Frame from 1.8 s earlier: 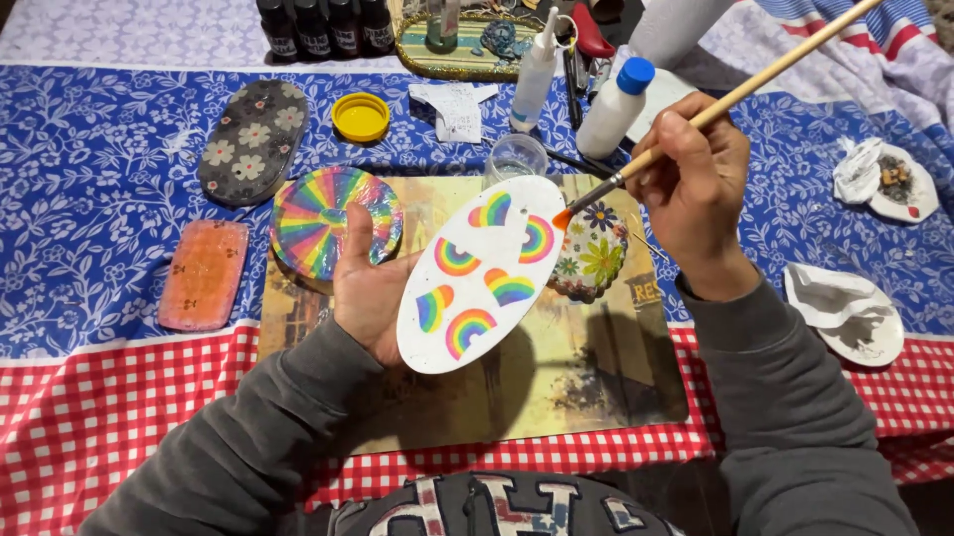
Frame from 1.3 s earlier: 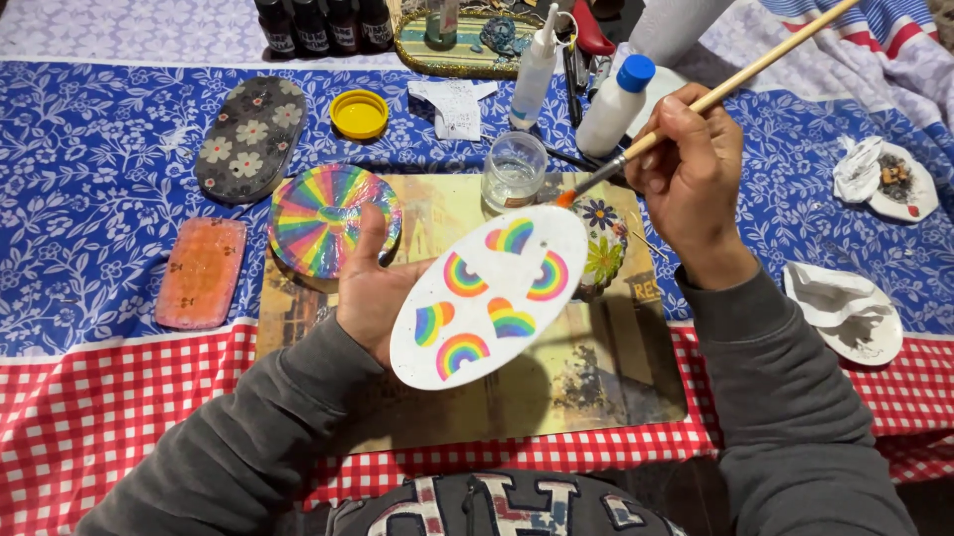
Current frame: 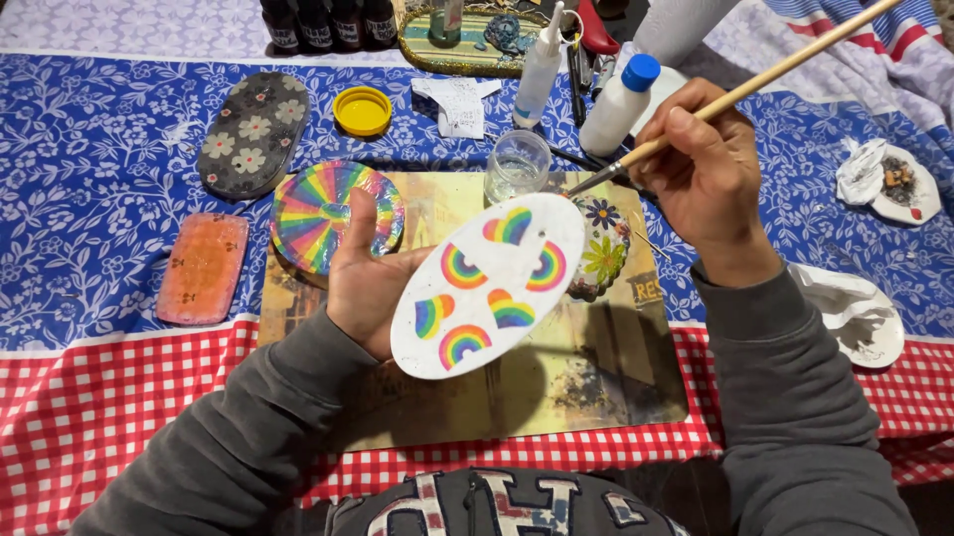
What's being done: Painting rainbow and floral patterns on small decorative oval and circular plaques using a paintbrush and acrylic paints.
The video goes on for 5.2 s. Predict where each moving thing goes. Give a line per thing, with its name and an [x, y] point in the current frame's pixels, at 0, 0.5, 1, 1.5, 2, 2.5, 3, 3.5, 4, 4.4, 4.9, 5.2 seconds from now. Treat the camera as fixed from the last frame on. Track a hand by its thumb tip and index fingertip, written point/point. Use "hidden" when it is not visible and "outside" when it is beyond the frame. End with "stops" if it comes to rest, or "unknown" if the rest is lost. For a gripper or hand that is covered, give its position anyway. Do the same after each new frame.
white oval plaque with rainbows: [487, 286] [492, 287] [486, 280] [468, 248] [489, 273] [495, 286] [486, 277] [466, 256] [475, 247] [466, 242] stops
long wooden paintbrush: [733, 95] [717, 116] [735, 107] [749, 142] [711, 203] [659, 287] [677, 407] [716, 423] [710, 343] [731, 154] [636, 125] [658, 120]
left hand: [353, 195]/[491, 250] [361, 200]/[499, 254] [345, 191]/[493, 242] [314, 182]/[480, 199] [353, 222]/[506, 222] [374, 239]/[514, 235] [363, 235]/[505, 225] [320, 219]/[474, 200] [322, 213]/[485, 211] [327, 213]/[472, 198] stops
right hand: [680, 113]/[668, 138] [663, 121]/[646, 136] [682, 115]/[664, 142] [675, 139]/[667, 159] [595, 191]/[597, 185] [535, 261]/[540, 256] [528, 365]/[530, 358] [557, 373]/[559, 368] [587, 314]/[587, 297] [652, 151]/[645, 150] [562, 139]/[567, 133] [592, 129]/[587, 129]

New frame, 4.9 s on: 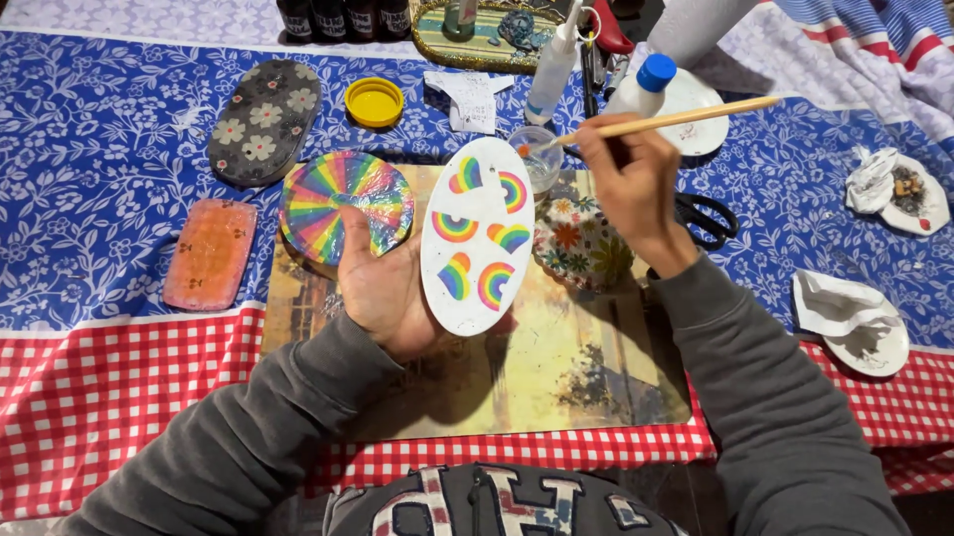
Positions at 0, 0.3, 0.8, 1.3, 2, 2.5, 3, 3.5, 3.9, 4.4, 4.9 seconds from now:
white oval plaque with rainbows: [477, 237] [476, 233] [479, 235] [471, 228] [476, 237] [490, 250] [497, 258] [512, 273] [518, 281] [515, 276] [508, 265]
long wooden paintbrush: [650, 124] [672, 120] [678, 116] [643, 133] [640, 138] [758, 238] [742, 282] [751, 365] [762, 334] [769, 302] [776, 257]
left hand: [336, 203]/[480, 190] [330, 201]/[483, 191] [331, 199]/[485, 192] [321, 200]/[476, 181] [335, 201]/[482, 194] [348, 201]/[500, 215] [355, 201]/[512, 220] [367, 211]/[519, 238] [372, 214]/[525, 244] [368, 209]/[523, 240] [357, 206]/[515, 233]
right hand: [575, 136]/[580, 131] [605, 127]/[600, 127] [608, 129]/[607, 123] [625, 119]/[621, 139] [633, 124]/[630, 148] [634, 195]/[632, 199] [599, 259]/[611, 261] [619, 301]/[626, 309] [667, 289]/[666, 282] [687, 245]/[688, 251] [675, 221]/[673, 234]

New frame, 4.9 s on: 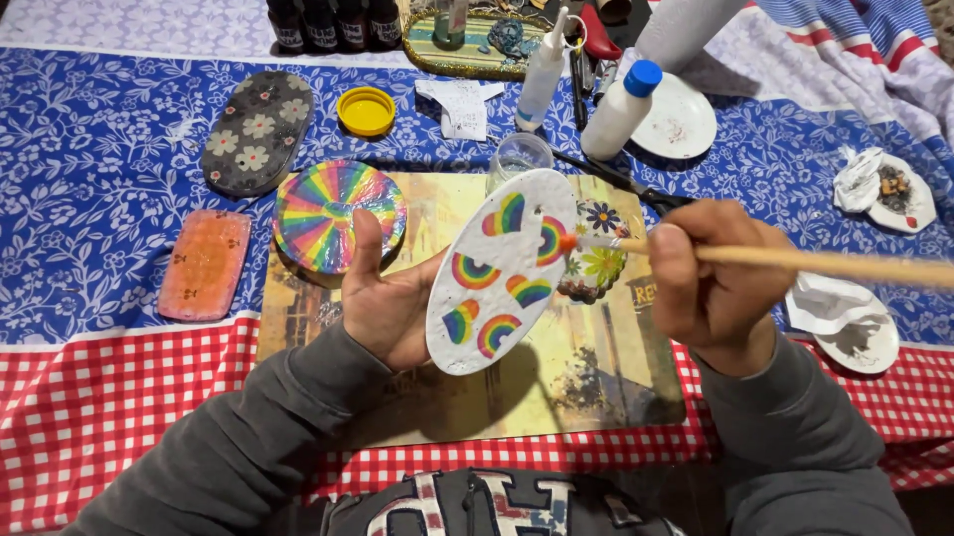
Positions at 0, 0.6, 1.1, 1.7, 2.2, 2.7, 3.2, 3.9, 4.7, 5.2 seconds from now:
white oval plaque with rainbows: [501, 271] [492, 267] [493, 269] [497, 279] [497, 280] [482, 263] [473, 251] [475, 250] [497, 220] [501, 237]
long wooden paintbrush: [760, 258] [758, 320] [750, 285] [741, 223] [748, 171] [747, 179] [740, 200] [727, 235] [705, 246] [701, 346]
left hand: [350, 216]/[507, 239] [346, 209]/[500, 233] [352, 209]/[500, 236] [360, 210]/[506, 243] [364, 211]/[505, 246] [343, 199]/[492, 225] [329, 197]/[483, 211] [333, 196]/[492, 208] [358, 179]/[507, 169] [375, 208]/[516, 184]
right hand: [661, 224]/[660, 237] [630, 230]/[639, 237] [628, 214]/[634, 216] [629, 193]/[633, 192] [658, 157]/[664, 178] [657, 157]/[658, 175] [626, 181]/[623, 193] [604, 225]/[593, 242] [593, 235]/[578, 242] [541, 302]/[544, 287]

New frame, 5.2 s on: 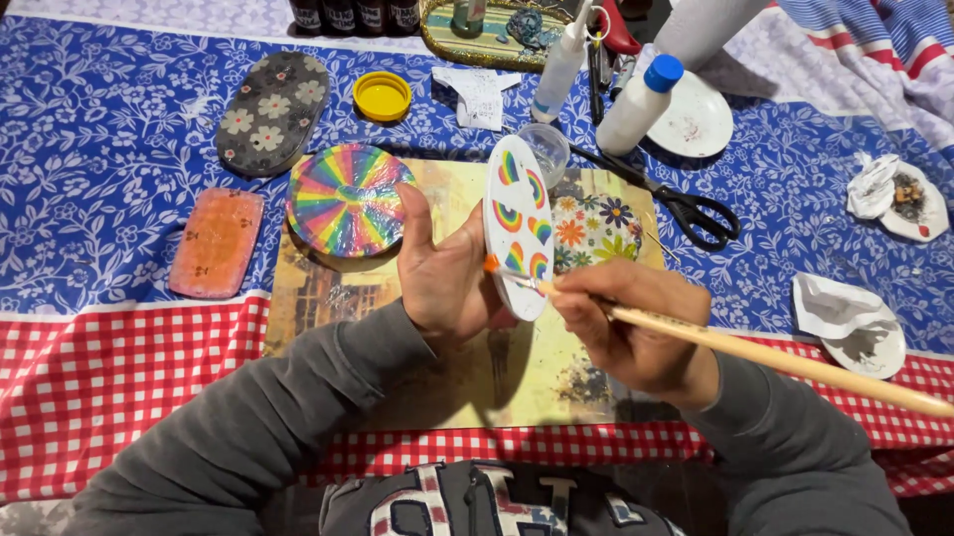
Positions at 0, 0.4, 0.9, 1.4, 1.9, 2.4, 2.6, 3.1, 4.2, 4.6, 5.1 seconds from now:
white oval plaque with rainbows: [519, 228] [505, 219] [505, 211] [514, 216] [528, 235] [534, 273] [533, 281] [548, 305] [554, 302] stops
long wooden paintbrush: [723, 342] [728, 390] [751, 301] [770, 238] [804, 193] [828, 147] [827, 124] [650, 142] [654, 105] [667, 102] [707, 96]
left hand: [394, 192]/[534, 174] [375, 186]/[516, 165] [358, 166]/[518, 167] [366, 160]/[524, 174] [384, 160]/[537, 198] [409, 174]/[537, 237] [416, 176]/[540, 245] [451, 199]/[585, 265] stops
right hand: [561, 293]/[563, 278] [577, 321]/[581, 328] [668, 277]/[649, 284] [688, 250]/[657, 250] [763, 183]/[727, 201] [801, 137]/[760, 162] [787, 116]/[753, 149] [579, 203]/[573, 214] [594, 152]/[592, 163] [619, 129]/[617, 145] [650, 135]/[651, 150]

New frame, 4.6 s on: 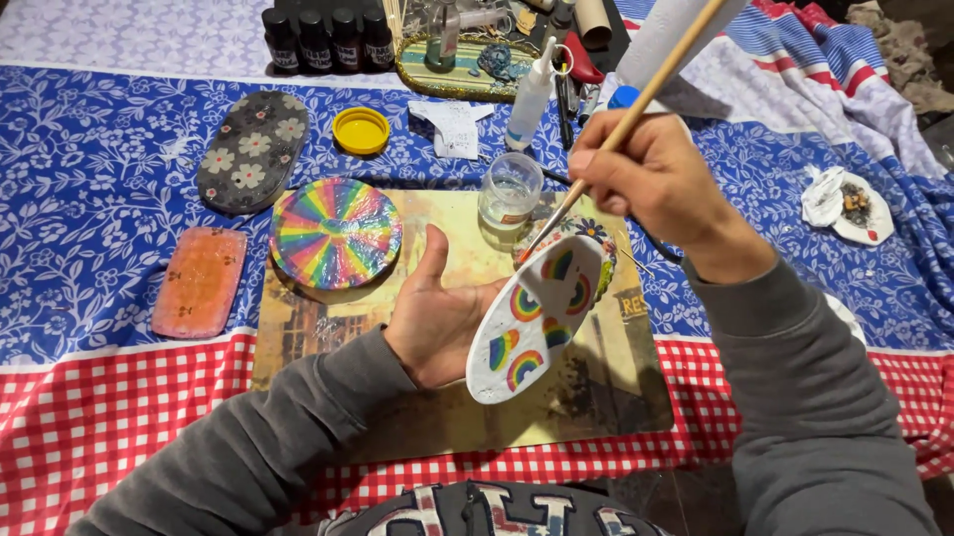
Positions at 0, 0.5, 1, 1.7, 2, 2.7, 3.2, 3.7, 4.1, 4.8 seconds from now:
white oval plaque with rainbows: [534, 319] [536, 318] [535, 314] [464, 274] [423, 255] [428, 263] [440, 273] [441, 275] [457, 291] [486, 338]
long wooden paintbrush: [623, 128] [666, 118] [734, 112] [828, 140] [679, 118] [658, 195] [688, 267] [659, 290] stops
thin wooden toothpick: [637, 261] [637, 261] [637, 261] [637, 261] [637, 261] [637, 261] [637, 261] [637, 261] [641, 264] [662, 223]
left hand: [426, 224]/[565, 283] [426, 221]/[564, 281] [421, 218]/[560, 275] [319, 218]/[472, 232] [275, 234]/[414, 221] [273, 240]/[424, 234] [288, 236]/[446, 230] [290, 233]/[453, 223] [311, 242]/[463, 251] [352, 260]/[497, 302]
right hand: [582, 153]/[581, 167] [611, 157]/[613, 170] [661, 153]/[656, 166] [699, 115]/[691, 128] [588, 131]/[588, 140] [633, 197]/[623, 156] [666, 263]/[677, 244] [639, 292]/[641, 271] [653, 265]/[666, 266] [675, 238]/[687, 230]

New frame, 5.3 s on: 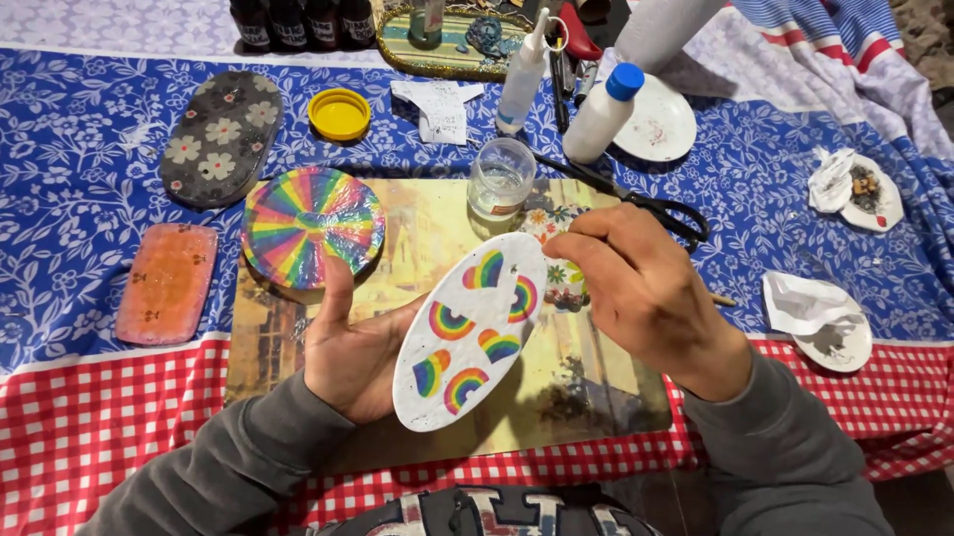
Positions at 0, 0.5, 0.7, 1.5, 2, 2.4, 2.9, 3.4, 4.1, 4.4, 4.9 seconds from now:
thin wooden toothpick: [537, 253] [518, 264] [514, 264] [519, 269] [518, 262] [512, 262] [509, 262] [509, 261] [509, 266] [512, 267] [519, 257]
left hand: [328, 261]/[484, 291] [326, 260]/[480, 283] [326, 258]/[483, 284] [330, 257]/[489, 290] [325, 255]/[481, 280] [325, 255]/[478, 277] stops
right hand: [587, 262]/[554, 245] [566, 269]/[533, 257] [562, 272]/[531, 257] [541, 261]/[534, 261] [550, 249]/[542, 247] [540, 264]/[531, 252] [550, 270]/[523, 248] [542, 273]/[521, 252] [534, 280]/[524, 264] [528, 278]/[526, 266] [544, 260]/[546, 253]

